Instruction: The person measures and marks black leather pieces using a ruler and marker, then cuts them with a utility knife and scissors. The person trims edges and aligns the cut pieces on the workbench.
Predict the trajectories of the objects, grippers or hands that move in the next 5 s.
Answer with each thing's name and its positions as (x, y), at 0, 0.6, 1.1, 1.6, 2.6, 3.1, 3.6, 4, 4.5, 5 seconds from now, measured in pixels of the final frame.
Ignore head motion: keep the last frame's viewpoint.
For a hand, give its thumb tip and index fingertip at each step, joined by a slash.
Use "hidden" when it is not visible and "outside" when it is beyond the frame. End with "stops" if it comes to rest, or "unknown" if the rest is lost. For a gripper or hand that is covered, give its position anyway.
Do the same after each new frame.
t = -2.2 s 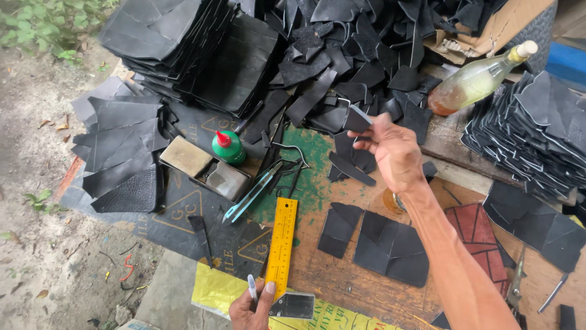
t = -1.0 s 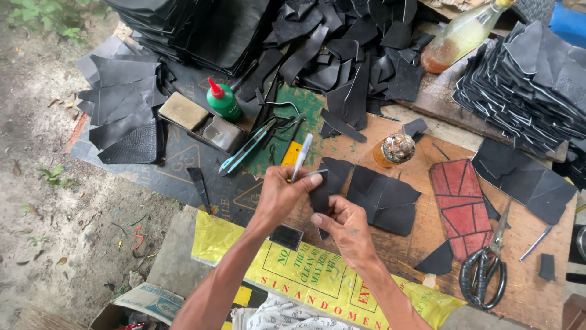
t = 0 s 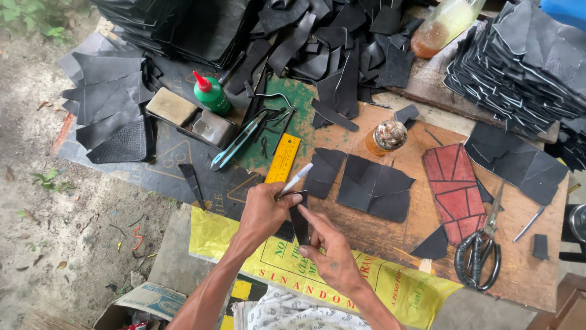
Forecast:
yellow try square ruler: (279, 171) (279, 171) (276, 186) (256, 203) (255, 217) (252, 211) (275, 216) (283, 207) (284, 202) (285, 201)
small black leather strip: (300, 218) (326, 230) (335, 255) (306, 222) (287, 202) (282, 197) (273, 184) (271, 189) stops
white marking pen: (295, 181) (269, 191) (254, 207) (223, 216) (225, 234) (220, 233) (248, 237) (258, 230) (260, 228) (267, 229)
left hand: (297, 194)/(290, 193) (276, 210)/(254, 205) (270, 220)/(243, 217) (240, 232)/(243, 232) (240, 246)/(246, 244) (236, 244)/(244, 242) (264, 249)/(269, 252) (277, 238)/(284, 240) (280, 235)/(287, 237) (285, 233)/(287, 231)
right hand: (301, 255)/(300, 211) (323, 264)/(329, 218) (343, 283)/(330, 240) (308, 248)/(302, 204) (296, 232)/(293, 206) (297, 218)/(291, 204) (290, 217)/(284, 199) (301, 233)/(295, 222) (326, 237)/(315, 226) (333, 231)/(318, 225)

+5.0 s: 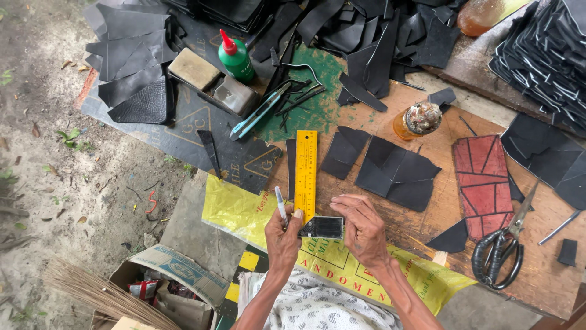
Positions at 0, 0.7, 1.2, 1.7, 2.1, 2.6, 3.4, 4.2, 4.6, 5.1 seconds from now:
small black leather strip: (291, 165) (291, 165) (291, 165) (291, 165) (291, 165) (291, 165) (291, 165) (294, 168) (306, 164) (308, 161)
right hand: (348, 214)/(333, 207) (345, 215)/(333, 209) (344, 198)/(335, 191) (308, 174)/(308, 153) (308, 175)/(309, 153) (307, 174)/(309, 153) (308, 173)/(309, 152) (321, 150)/(316, 143) (330, 139)/(322, 130) (315, 181)/(314, 165)

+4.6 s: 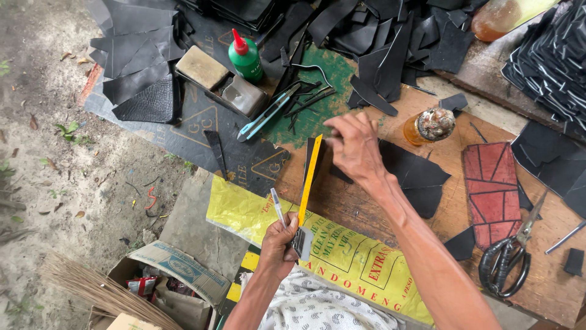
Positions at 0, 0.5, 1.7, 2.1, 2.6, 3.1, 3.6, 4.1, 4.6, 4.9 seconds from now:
yellow try square ruler: (309, 183) (308, 185) (284, 186) (300, 204) (311, 203) (314, 186) (314, 183) (317, 184) stops
white marking pen: (278, 208) (279, 209) (251, 214) (267, 227) (276, 224) (283, 210) (282, 211) (286, 209) (289, 212) (290, 212)
left hand: (295, 218)/(301, 221) (295, 219)/(301, 219) (271, 228)/(278, 226) (284, 239)/(290, 247) (295, 233)/(300, 235) (302, 217)/(306, 218) (300, 216)/(303, 215) (305, 216)/(308, 218) (307, 220)/(309, 224) (306, 221)/(308, 227)
right hand: (337, 141)/(328, 131) (320, 183)/(321, 167) (320, 173)/(318, 158) (316, 181)/(312, 155) (333, 179)/(321, 163) (326, 137)/(319, 131) (311, 187)/(318, 156) (315, 193)/(321, 157) (316, 194)/(320, 154) (313, 204)/(321, 156)

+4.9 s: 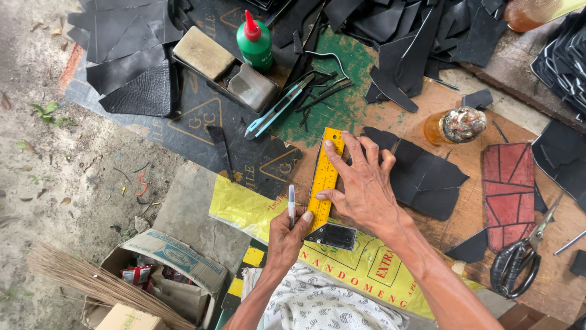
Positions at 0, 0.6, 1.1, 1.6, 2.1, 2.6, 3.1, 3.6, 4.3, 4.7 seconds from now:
white marking pen: (291, 204) (280, 184) (350, 64) stops
light blue utility knife: (277, 109) (277, 109) (246, 128) (246, 93) (226, 110) (228, 97) (230, 119) (224, 107) (240, 114) (248, 139)
left hand: (309, 215)/(311, 220) (278, 205)/(281, 203) (288, 118)/(287, 92) (247, 108)/(246, 100) (228, 108)/(230, 131) (225, 112)/(223, 103) (226, 108)/(228, 127) (225, 101)/(229, 123) (238, 118)/(237, 112) (250, 131)/(257, 123)
right hand: (319, 200)/(329, 149) (314, 198)/(324, 144) stops

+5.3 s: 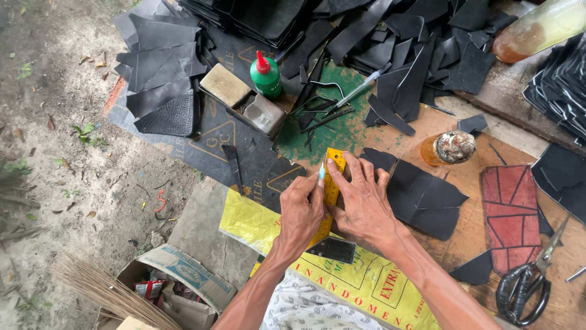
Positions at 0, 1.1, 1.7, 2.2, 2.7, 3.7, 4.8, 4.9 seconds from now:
light blue utility knife: (321, 176) (322, 176) (319, 193) (310, 232) (315, 203) (322, 176) (309, 236) (308, 235)
left hand: (321, 181)/(322, 173) (320, 185)/(320, 175) (316, 205)/(316, 197) (308, 246)/(307, 234) (312, 210)/(314, 197) (322, 184)/(322, 180) (307, 248)/(306, 232) (306, 248)/(305, 233)

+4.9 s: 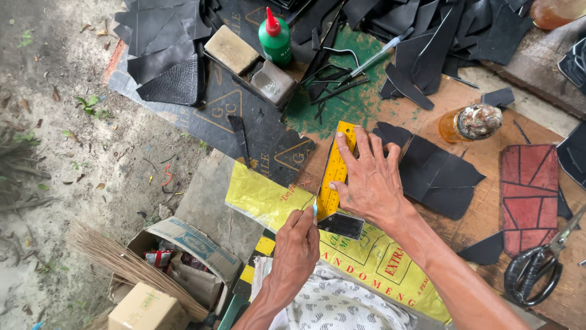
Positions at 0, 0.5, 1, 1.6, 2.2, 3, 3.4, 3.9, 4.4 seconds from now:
yellow try square ruler: (336, 171) (337, 173) (337, 174) (338, 174) (335, 172) (332, 167) (258, 147) (323, 188) (318, 190)
small black leather strip: hidden hidden hidden hidden hidden hidden (332, 152) (321, 163) (314, 171)
light blue utility knife: (315, 211) (327, 151) (330, 149) (329, 153) (316, 202) (304, 203) (238, 197) (289, 228) (285, 224)
left hand: (313, 224)/(312, 209) (325, 156)/(327, 143) (328, 153)/(331, 145) (328, 163)/(328, 152) (314, 212)/(315, 202) (320, 203)/(314, 196) (252, 197)/(254, 193) (296, 224)/(300, 223) (297, 220)/(297, 223)
right hand: (335, 189)/(340, 135) (339, 187)/(340, 136) (337, 188)/(340, 137) (342, 190)/(340, 138) (333, 186)/(341, 133) (335, 174)/(347, 124) (370, 173)/(372, 161) (350, 194)/(334, 169) (362, 154)/(358, 143)

